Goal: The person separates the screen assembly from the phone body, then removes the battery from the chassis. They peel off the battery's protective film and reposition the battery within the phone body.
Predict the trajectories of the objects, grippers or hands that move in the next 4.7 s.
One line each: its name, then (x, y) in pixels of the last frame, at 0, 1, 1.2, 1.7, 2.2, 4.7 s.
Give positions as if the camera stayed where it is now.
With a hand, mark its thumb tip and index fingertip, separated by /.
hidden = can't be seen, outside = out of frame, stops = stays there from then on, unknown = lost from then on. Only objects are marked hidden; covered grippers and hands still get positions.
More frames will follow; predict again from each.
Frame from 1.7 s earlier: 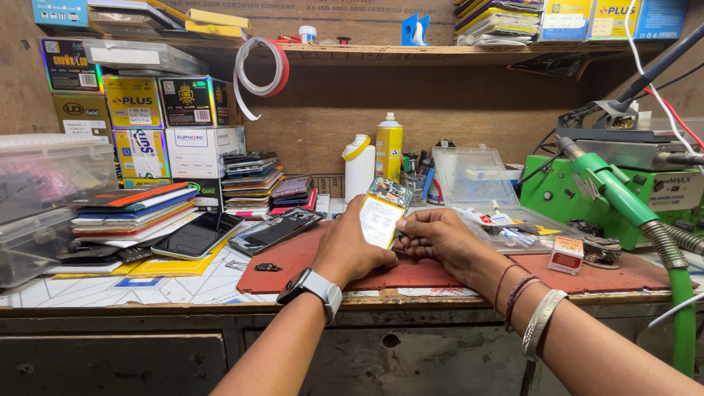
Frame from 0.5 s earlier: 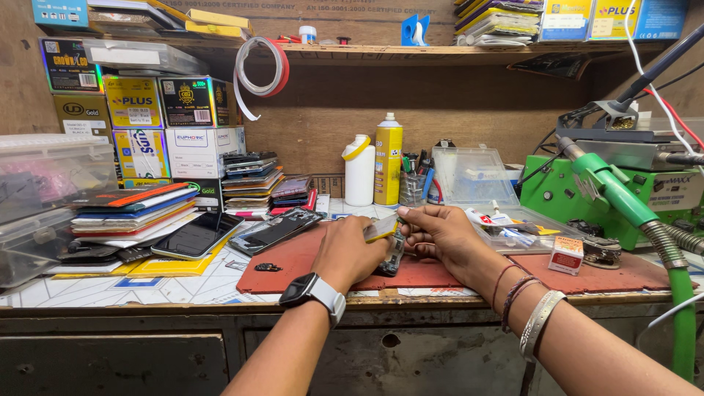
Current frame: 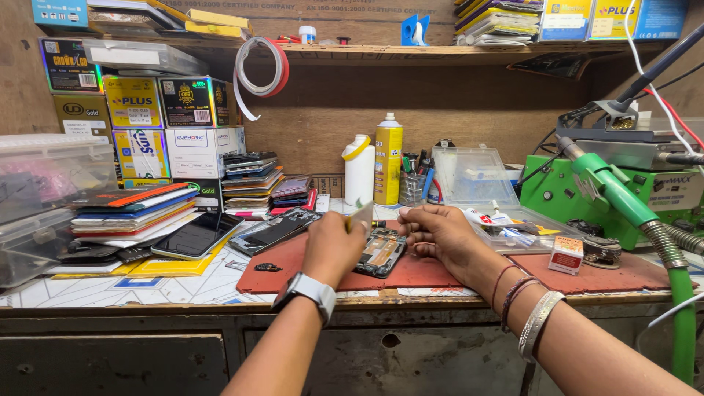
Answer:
yellow-edged phone battery: (361, 217) (347, 232) (346, 233) (346, 235) (345, 234) (349, 230)
left hand: (361, 221)/(351, 229) (332, 219)/(333, 226) (327, 220)/(329, 223) (328, 227)/(319, 218) (322, 228)/(317, 214) (333, 213)/(338, 215)

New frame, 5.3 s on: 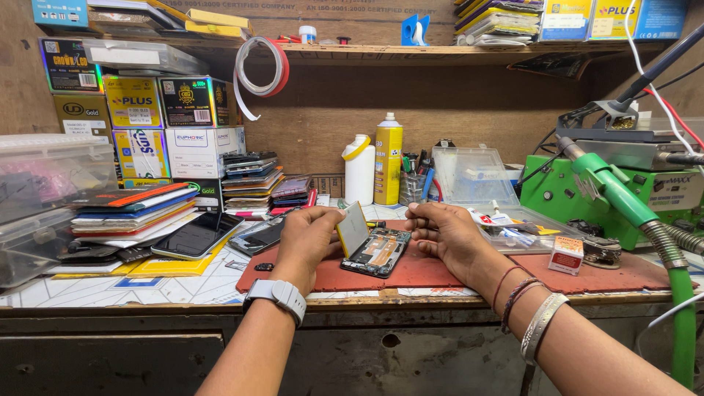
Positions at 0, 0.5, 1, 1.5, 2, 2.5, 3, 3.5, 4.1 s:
yellow-edged phone battery: (352, 229) (356, 229) (364, 230) (369, 231) (354, 230) (349, 229) (345, 226) (352, 230) (376, 240)
left hand: (339, 213)/(346, 216) (350, 214)/(351, 216) (370, 226)/(364, 226) (375, 231)/(367, 231) (342, 216)/(341, 220) (335, 219)/(332, 223) (326, 217)/(330, 227) (342, 218)/(339, 221) (380, 265)/(371, 242)

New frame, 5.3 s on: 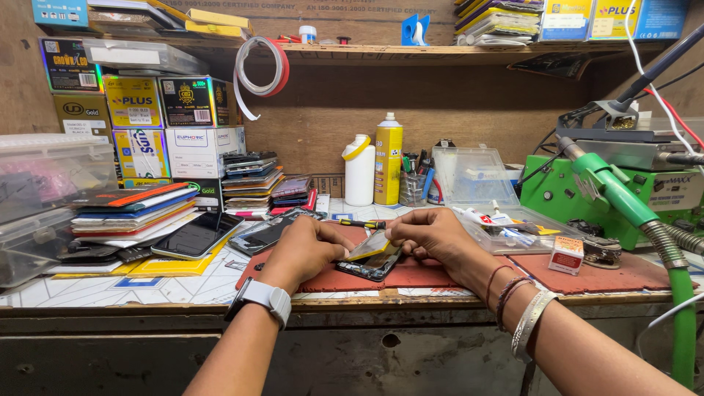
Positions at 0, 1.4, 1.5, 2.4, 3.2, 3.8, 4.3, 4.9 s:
opened phone chassis: (373, 262) (376, 261) (376, 260) (381, 264) (384, 262) (387, 261) stops
yellow-edged phone battery: (371, 245) (379, 244) (379, 244) (382, 247) (384, 245) stops
right hand: (392, 231)/(389, 231) (405, 217)/(401, 227) (405, 217)/(401, 227) (401, 233)/(407, 236) (407, 228)/(409, 237) (410, 223)/(407, 228) stops

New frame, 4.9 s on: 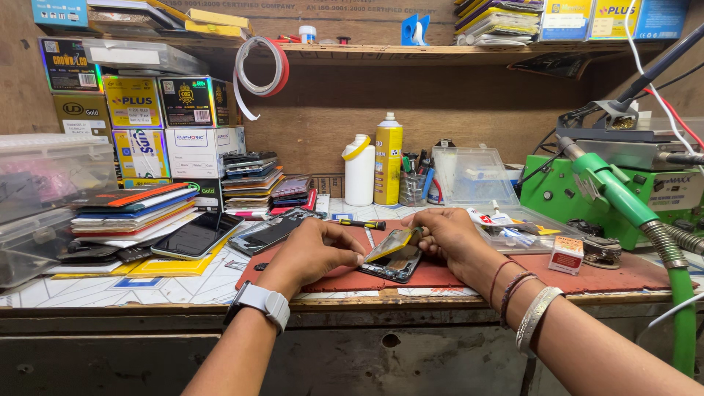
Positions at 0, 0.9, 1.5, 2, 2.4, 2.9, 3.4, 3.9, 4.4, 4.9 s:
opened phone chassis: (392, 261) (394, 261) (395, 260) (395, 261) (395, 260) (405, 257) (396, 251) (381, 225) (384, 212) (381, 222)
yellow-edged phone battery: (389, 244) (391, 244) (392, 244) (392, 244) (392, 244) (393, 241) (394, 226) (383, 221) stops
left hand: (356, 262)/(359, 256) (356, 261)/(359, 256) (358, 261)/(363, 256) (359, 260)/(367, 255) (363, 257)/(367, 255) (405, 281)/(369, 262) (372, 249)/(368, 229) (353, 232)/(356, 215) (351, 231)/(354, 217) (346, 232)/(350, 223)
right hand: (413, 221)/(405, 225) (410, 222)/(407, 227) (414, 221)/(407, 227) (413, 221)/(408, 227) (414, 221)/(407, 226) (420, 215)/(410, 220) (421, 208)/(412, 209) (412, 212)/(407, 207) (412, 210)/(409, 199) (411, 210)/(411, 203)

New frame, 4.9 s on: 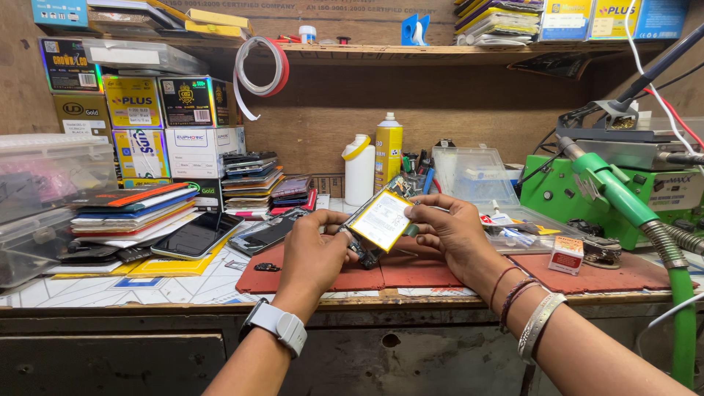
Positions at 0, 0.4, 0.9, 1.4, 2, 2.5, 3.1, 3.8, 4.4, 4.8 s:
opened phone chassis: (381, 222) (381, 223) (379, 225) (376, 234) (377, 246) (389, 255) stops
yellow-edged phone battery: (382, 220) (382, 221) (382, 221) (377, 216) (376, 224) (383, 236) (383, 241) (386, 243) (390, 250) (392, 253)
left hand: (345, 232)/(350, 224) (343, 232)/(347, 225) (346, 234)/(344, 225) (345, 234)/(344, 227) (350, 240)/(348, 239) (358, 249)/(351, 256) (355, 255)/(354, 254) (360, 252)/(372, 247) (367, 255)/(372, 252) (368, 255)/(371, 252)
right hand: (411, 210)/(411, 203) (411, 211)/(410, 206) (411, 211)/(411, 205) (417, 201)/(407, 195) (414, 210)/(406, 202) (412, 218)/(405, 211) (412, 217)/(408, 218) (413, 224)/(408, 225) (420, 218)/(414, 225) (426, 214)/(423, 218)

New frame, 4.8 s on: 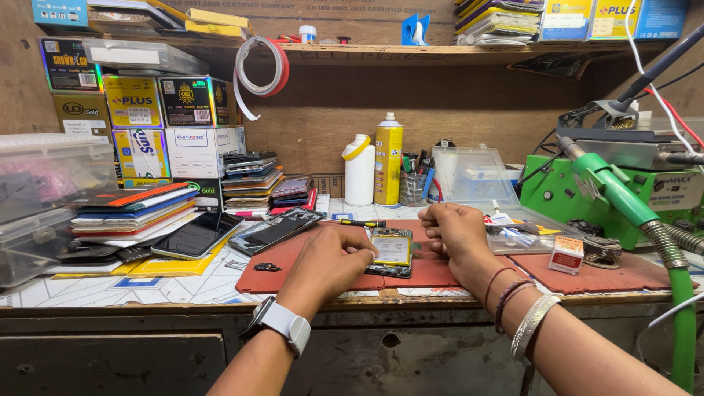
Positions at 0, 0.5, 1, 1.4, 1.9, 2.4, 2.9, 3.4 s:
opened phone chassis: (389, 253) (389, 253) (389, 253) (398, 241) (400, 226) (392, 196) stops
yellow-edged phone battery: (389, 250) (389, 250) (389, 250) (394, 237) (399, 221) (383, 214) stops
left hand: (367, 254)/(370, 252) (370, 256)/(368, 253) (403, 254)/(363, 247) (416, 251)/(372, 233) (417, 238)/(377, 204) (404, 251)/(383, 174) (398, 252)/(375, 178) (404, 255)/(376, 182)
right hand: (426, 214)/(422, 217) (402, 244)/(400, 237) (419, 217)/(421, 218) (421, 220)/(420, 217) (423, 201)/(413, 210) (415, 197)/(398, 188) stops

